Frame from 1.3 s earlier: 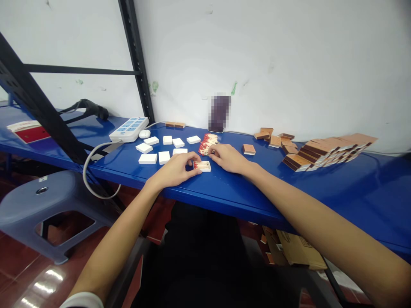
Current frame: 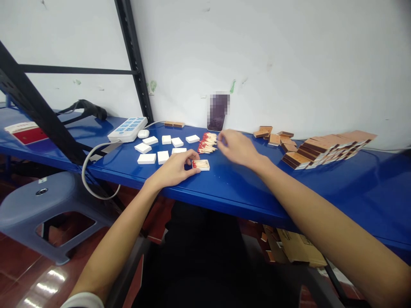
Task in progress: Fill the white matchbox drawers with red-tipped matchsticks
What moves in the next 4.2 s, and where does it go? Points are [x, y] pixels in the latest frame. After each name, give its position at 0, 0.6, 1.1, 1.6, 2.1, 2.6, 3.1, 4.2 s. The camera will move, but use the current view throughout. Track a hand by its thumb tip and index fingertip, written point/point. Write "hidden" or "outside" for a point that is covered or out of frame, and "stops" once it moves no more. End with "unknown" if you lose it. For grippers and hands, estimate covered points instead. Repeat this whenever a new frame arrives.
brown matchbox sleeve: [240, 151] [212, 162] [215, 162] [212, 164] [201, 166] [255, 146] [295, 148] [299, 150]
white matchbox drawer: [179, 151] [179, 151] [179, 151] [179, 151] [179, 151] [180, 151] [200, 161] [204, 167]
left hand: [200, 170]/[200, 162] [199, 170]/[199, 161] [199, 171]/[201, 163] [199, 169]/[203, 166] [200, 174]/[204, 151] [189, 159]/[187, 150] [203, 173]/[204, 166] [202, 172]/[209, 167]
right hand: [219, 144]/[220, 144] [213, 169]/[205, 151] [216, 168]/[210, 159] [214, 170]/[207, 158] [200, 172]/[197, 165] [255, 151]/[248, 146] [293, 154]/[297, 162] [223, 145]/[222, 145]

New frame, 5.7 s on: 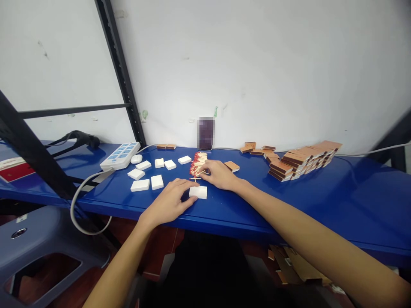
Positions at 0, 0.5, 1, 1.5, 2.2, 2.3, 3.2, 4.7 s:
left hand: [196, 196]/[200, 187] [198, 199]/[199, 188] [192, 206]/[196, 194] [195, 206]/[197, 193] [197, 202]/[197, 191] [197, 202]/[197, 191] [193, 195]/[193, 184] [194, 197]/[194, 188]
right hand: [201, 173]/[200, 176] [208, 176]/[201, 176] [196, 180]/[200, 178] [201, 184]/[203, 186] [205, 183]/[207, 185] [205, 184]/[207, 186] [199, 192]/[200, 193] [208, 183]/[210, 186]

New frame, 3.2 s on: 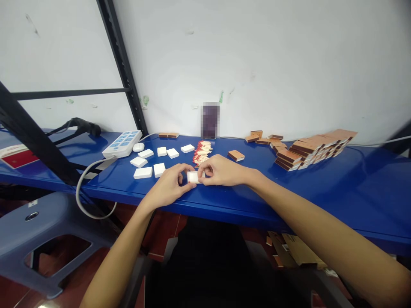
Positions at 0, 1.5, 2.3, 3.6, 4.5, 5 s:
right hand: [202, 180]/[202, 181] [211, 171]/[213, 174] [200, 175]/[201, 177] [203, 167]/[203, 169] [205, 160]/[206, 163] [197, 169]/[198, 171]

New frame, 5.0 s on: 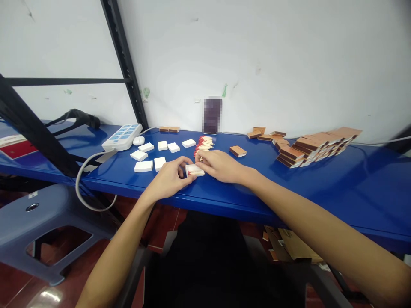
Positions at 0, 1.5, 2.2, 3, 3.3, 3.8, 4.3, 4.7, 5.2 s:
right hand: [198, 163]/[199, 166] [204, 157]/[205, 161] [205, 159]/[203, 160] [203, 162]/[200, 163] [202, 161]/[204, 164] [200, 158]/[200, 160] [199, 159]/[199, 161] [207, 157]/[208, 160] [208, 155]/[209, 159]

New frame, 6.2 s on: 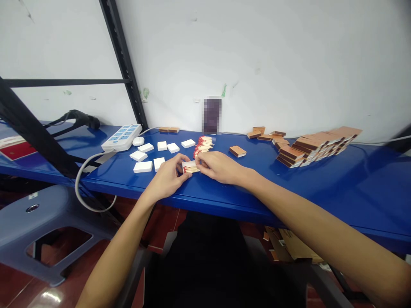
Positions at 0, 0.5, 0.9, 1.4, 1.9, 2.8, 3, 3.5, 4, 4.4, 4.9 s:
right hand: [199, 166]/[199, 168] [199, 167]/[199, 169] [199, 167]/[200, 170] [201, 166]/[200, 168] [207, 159]/[207, 163] [200, 161]/[202, 165] [200, 165]/[201, 167] [208, 159]/[207, 162] [206, 157]/[204, 160] stops

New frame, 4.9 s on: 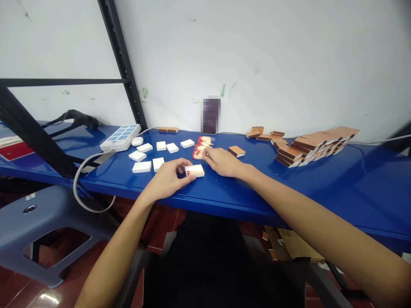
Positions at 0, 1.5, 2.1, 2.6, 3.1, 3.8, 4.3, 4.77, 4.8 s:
small bunch of red-tipped matchsticks: hidden hidden [200, 160] [202, 159] [197, 170] hidden hidden hidden hidden
left hand: [196, 175]/[192, 167] [198, 178]/[201, 170] [197, 179]/[198, 170] [197, 179]/[197, 169] [196, 179]/[194, 160] [197, 178]/[197, 171] [197, 178]/[197, 171] [194, 175]/[188, 167] [193, 175]/[187, 166]
right hand: [204, 156]/[204, 160] [205, 157]/[203, 159] [205, 159]/[207, 164] [208, 162]/[210, 165] [203, 172]/[205, 174] [205, 157]/[204, 158] [204, 157]/[203, 159] [202, 157]/[204, 162] [201, 158]/[203, 163]

